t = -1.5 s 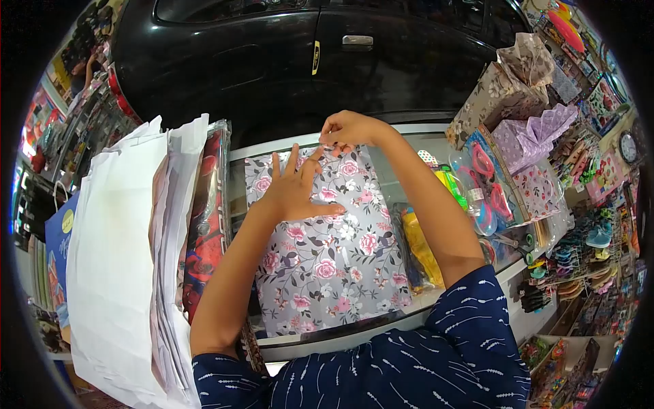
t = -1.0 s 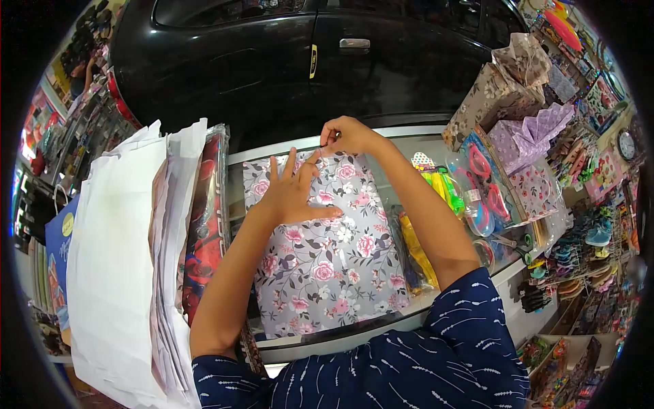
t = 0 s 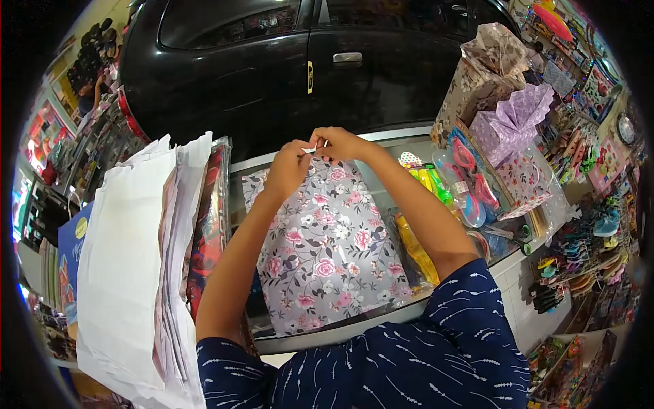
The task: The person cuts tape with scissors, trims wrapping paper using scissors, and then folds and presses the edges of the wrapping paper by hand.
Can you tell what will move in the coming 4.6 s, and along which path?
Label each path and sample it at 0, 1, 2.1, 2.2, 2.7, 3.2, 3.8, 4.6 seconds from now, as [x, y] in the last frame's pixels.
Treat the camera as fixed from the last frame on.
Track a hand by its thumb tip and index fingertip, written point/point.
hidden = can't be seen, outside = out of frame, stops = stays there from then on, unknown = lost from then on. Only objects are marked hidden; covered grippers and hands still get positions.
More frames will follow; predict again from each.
black and green scissors: [512, 237] [512, 237] [520, 235] [523, 240] [402, 169] [378, 153] [369, 155] [369, 153]
left hand: [308, 157]/[305, 147] [312, 154]/[313, 155] [326, 157]/[326, 157] stops
right hand: [315, 155]/[315, 149] [526, 238]/[522, 231] [533, 251]/[529, 234] [539, 257]/[535, 240] [418, 201]/[413, 163] [391, 174]/[379, 150] [386, 169]/[376, 153] [385, 162]/[374, 151]

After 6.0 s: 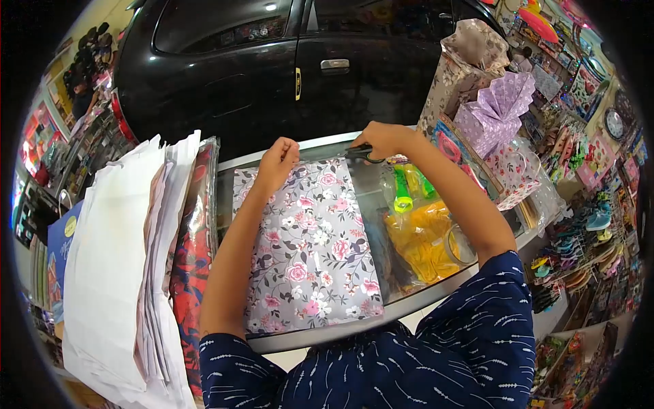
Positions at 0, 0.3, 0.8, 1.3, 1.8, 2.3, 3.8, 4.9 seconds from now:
black and green scissors: [350, 152] [366, 137] [377, 139] [393, 140] [533, 239] [518, 240] [512, 243] [512, 243]
small piece of white tape: hidden hidden [289, 148] [286, 147] hidden hidden [389, 377] [404, 365]
left hand: [297, 146]/[297, 149] [291, 145]/[294, 147] [297, 145]/[298, 149] [294, 144]/[296, 145] [250, 135]/[254, 134] [369, 173]/[370, 158] [390, 377]/[382, 363] [399, 367]/[387, 363]
right hand: [367, 159]/[352, 149] [382, 149]/[376, 137] [390, 156]/[387, 141] [404, 160]/[414, 146] [529, 261]/[539, 239] [524, 256]/[525, 239] [397, 381]/[395, 379] [410, 363]/[411, 362]

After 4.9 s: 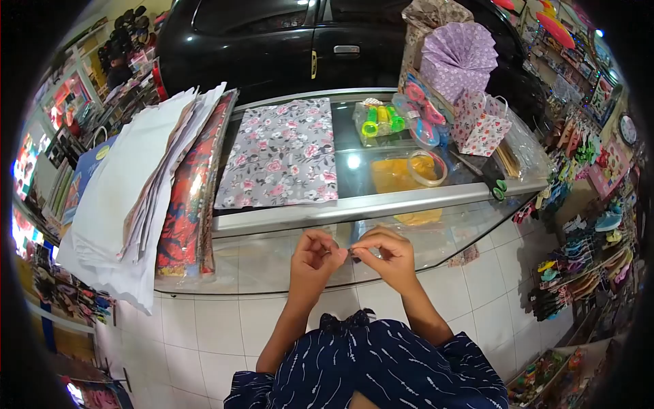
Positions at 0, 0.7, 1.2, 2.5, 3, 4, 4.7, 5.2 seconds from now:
left hand: [343, 252]/[330, 242] [368, 219]/[363, 212] [337, 215]/[332, 209] [319, 194]/[320, 188] [320, 192]/[320, 189] [319, 195]/[321, 190] [288, 203]/[291, 188] [303, 207]/[299, 192]
right hand: [356, 252]/[356, 248] [457, 184]/[454, 178] [491, 151]/[490, 142] [516, 104]/[515, 99] [533, 97]/[535, 88] [495, 87]/[491, 74] [448, 158]/[440, 144] [333, 181]/[309, 174]

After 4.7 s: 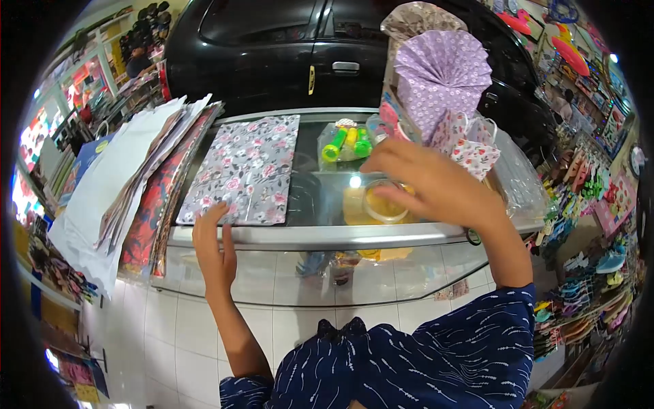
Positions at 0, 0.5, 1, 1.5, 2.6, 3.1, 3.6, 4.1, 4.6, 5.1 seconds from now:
grey floral wrapping paper: [247, 168] [247, 168] [246, 175] [247, 173] [243, 167] [248, 173] [239, 114] [269, 106] [270, 157] [245, 135]
left hand: [224, 225]/[229, 210] [242, 230]/[240, 215] [240, 233]/[241, 217] [236, 224]/[239, 215] [208, 220]/[200, 195] [202, 224]/[204, 210] [174, 149]/[141, 128] [190, 114]/[193, 107] [213, 169]/[205, 140] [201, 168]/[193, 153]
right hand: [383, 194]/[377, 175] [275, 207]/[252, 197] [275, 180]/[262, 181] [264, 171]/[255, 169] [267, 195]/[268, 181] [295, 216]/[283, 203] [283, 98]/[295, 73] [310, 69]/[334, 51] [285, 144]/[302, 98] [229, 202]/[216, 156]

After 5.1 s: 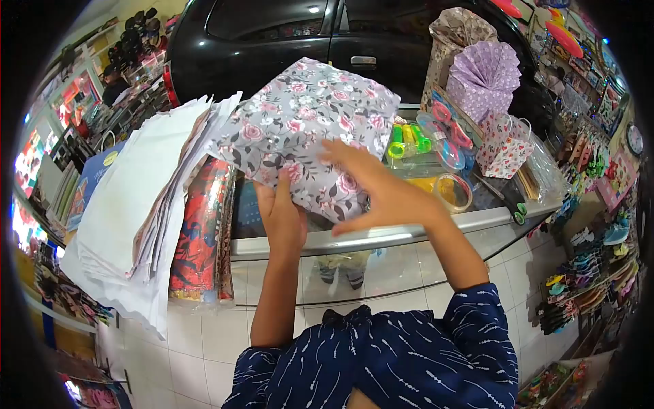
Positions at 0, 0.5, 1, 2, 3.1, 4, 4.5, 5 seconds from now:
grey floral wrapping paper: [310, 133] [321, 174] [325, 177] stops
left hand: [286, 170]/[266, 153] [292, 238]/[274, 199] [285, 247]/[286, 222] [287, 217]/[267, 199] [280, 230]/[273, 218] [348, 262]/[327, 215] [338, 272]/[329, 218] [339, 267]/[317, 214]
right hand: [340, 206]/[324, 157] [381, 224]/[359, 212] [383, 232]/[375, 213] [400, 217]/[407, 189] [393, 232]/[384, 213] [344, 263]/[348, 221] [345, 262]/[347, 221] [351, 263]/[346, 221]

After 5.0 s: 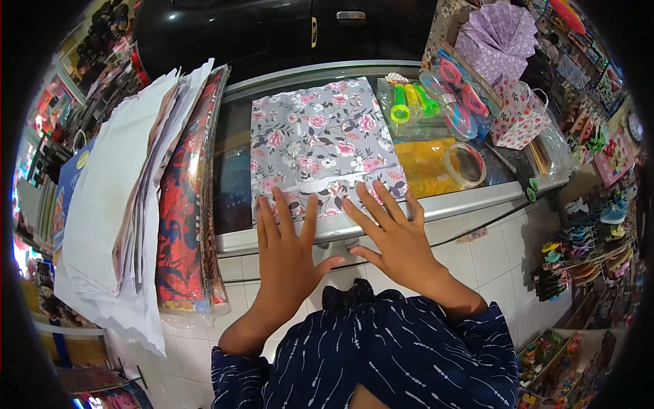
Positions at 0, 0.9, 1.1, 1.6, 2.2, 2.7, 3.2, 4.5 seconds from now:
grey floral wrapping paper: [323, 148] [319, 148] [320, 149] [322, 148] [322, 146] [331, 147] [337, 143] [327, 147]
left hand: [342, 257]/[313, 198] [338, 253]/[307, 192] [337, 255]/[302, 189] [340, 268]/[302, 201] [331, 270]/[306, 201] [364, 250]/[328, 187] [366, 256]/[329, 188] [340, 268]/[318, 208]

